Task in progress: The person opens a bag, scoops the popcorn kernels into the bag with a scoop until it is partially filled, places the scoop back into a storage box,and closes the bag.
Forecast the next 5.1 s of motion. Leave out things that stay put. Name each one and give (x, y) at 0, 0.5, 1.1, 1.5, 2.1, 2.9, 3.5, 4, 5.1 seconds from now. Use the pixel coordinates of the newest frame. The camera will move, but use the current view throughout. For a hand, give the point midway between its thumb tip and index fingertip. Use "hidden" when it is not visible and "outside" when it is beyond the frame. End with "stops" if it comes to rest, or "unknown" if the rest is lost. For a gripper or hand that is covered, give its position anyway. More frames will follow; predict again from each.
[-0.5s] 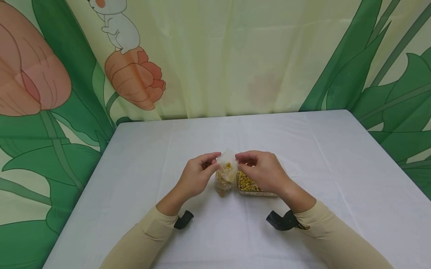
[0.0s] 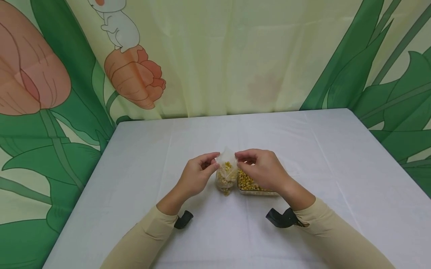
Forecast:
left hand: (222, 160) (217, 150) (230, 151) (229, 151) (226, 149) (214, 149) (209, 155) (213, 158) (214, 159)
right hand: (239, 161) (239, 159) (238, 162) (238, 170) (239, 173) (243, 161) (242, 158) (242, 158) (215, 156)

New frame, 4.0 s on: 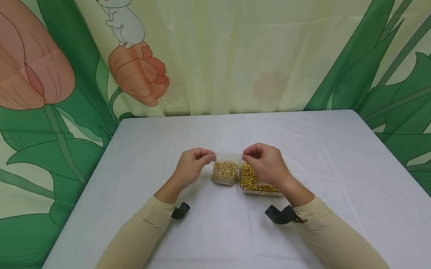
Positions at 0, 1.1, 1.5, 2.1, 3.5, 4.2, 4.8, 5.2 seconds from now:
right hand: (246, 157) (218, 155) (220, 156) (230, 158) (245, 160) (244, 157) stops

